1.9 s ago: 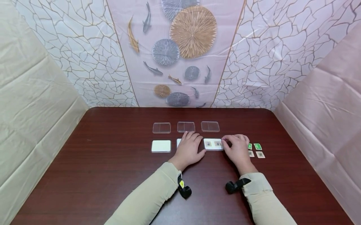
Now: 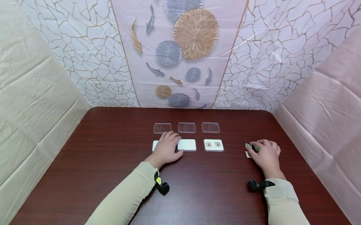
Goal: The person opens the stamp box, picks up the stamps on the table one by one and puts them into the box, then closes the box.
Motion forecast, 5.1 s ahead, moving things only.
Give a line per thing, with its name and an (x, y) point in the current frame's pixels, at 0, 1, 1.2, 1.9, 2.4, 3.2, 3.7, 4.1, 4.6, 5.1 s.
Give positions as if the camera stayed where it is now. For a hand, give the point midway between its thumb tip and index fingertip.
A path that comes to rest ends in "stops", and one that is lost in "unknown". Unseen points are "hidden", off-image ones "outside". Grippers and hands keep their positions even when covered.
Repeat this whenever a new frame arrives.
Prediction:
green stamp: (248, 146) (249, 144) (249, 143) (226, 138) (207, 137) (185, 143) (181, 143) stops
right hand: (252, 144) (254, 142) (253, 141) (231, 136) (212, 134) (190, 138) (187, 139) (186, 139) (185, 140) (197, 137)

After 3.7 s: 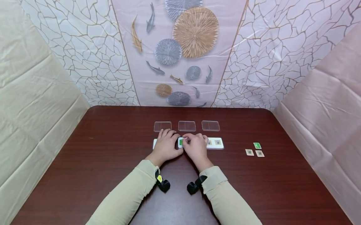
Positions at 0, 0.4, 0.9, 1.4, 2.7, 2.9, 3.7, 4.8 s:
green stamp: (257, 146) (257, 146) (257, 146) (257, 146) (258, 145) (258, 145) (255, 142) (220, 136)
right hand: (187, 137) (186, 138) (186, 138) (197, 135) (260, 143) (260, 142) (259, 139) (223, 133)

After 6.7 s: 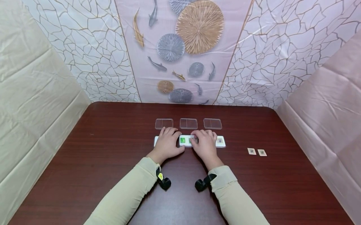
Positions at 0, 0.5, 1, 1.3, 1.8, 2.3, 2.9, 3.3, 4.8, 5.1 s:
beige stamp: (252, 151) (252, 151) (252, 151) (252, 151) (252, 151) (252, 151) (251, 151) (249, 150) (217, 136) (202, 137)
left hand: (186, 139) (185, 139) (176, 140) (168, 140) (165, 140) (164, 141) stops
right hand: (194, 137) (195, 135) (199, 134) (209, 134) (236, 139) (253, 147) (252, 149) (253, 148) (223, 136) (208, 135)

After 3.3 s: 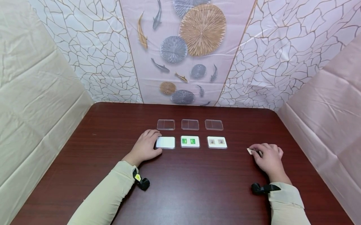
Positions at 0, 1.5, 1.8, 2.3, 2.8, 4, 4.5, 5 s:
beige stamp: (250, 151) (219, 137) (204, 137) (181, 138) (165, 141) (160, 141) stops
right hand: (254, 149) (224, 137) (210, 136) (187, 137) (170, 139) (166, 139) stops

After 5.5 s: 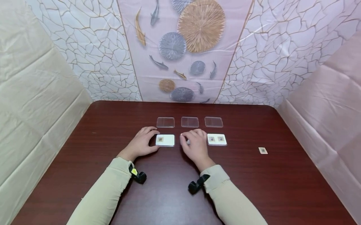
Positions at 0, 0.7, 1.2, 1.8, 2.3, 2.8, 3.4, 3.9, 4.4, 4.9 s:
beige stamp: (263, 151) (263, 151) (263, 151) (263, 151) (262, 149) (263, 147) (247, 138) (217, 133) (189, 135) (170, 138)
right hand: (186, 135) (252, 140) (264, 146) (265, 147) (265, 147) (267, 144) (253, 136) (222, 132) (193, 133) (175, 135)

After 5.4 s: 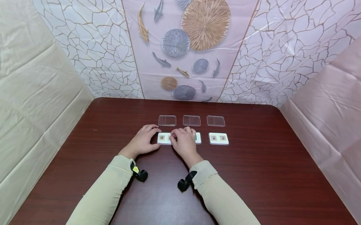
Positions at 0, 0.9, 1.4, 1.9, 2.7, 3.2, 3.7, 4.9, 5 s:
clear plastic lid: (168, 121) (168, 121) (168, 121) (167, 122) (167, 131) (167, 136) (167, 137) (167, 133) (168, 133)
right hand: (175, 135) (175, 129) (174, 121) (175, 122) (176, 131) (175, 136) (174, 138) (175, 134) (176, 133)

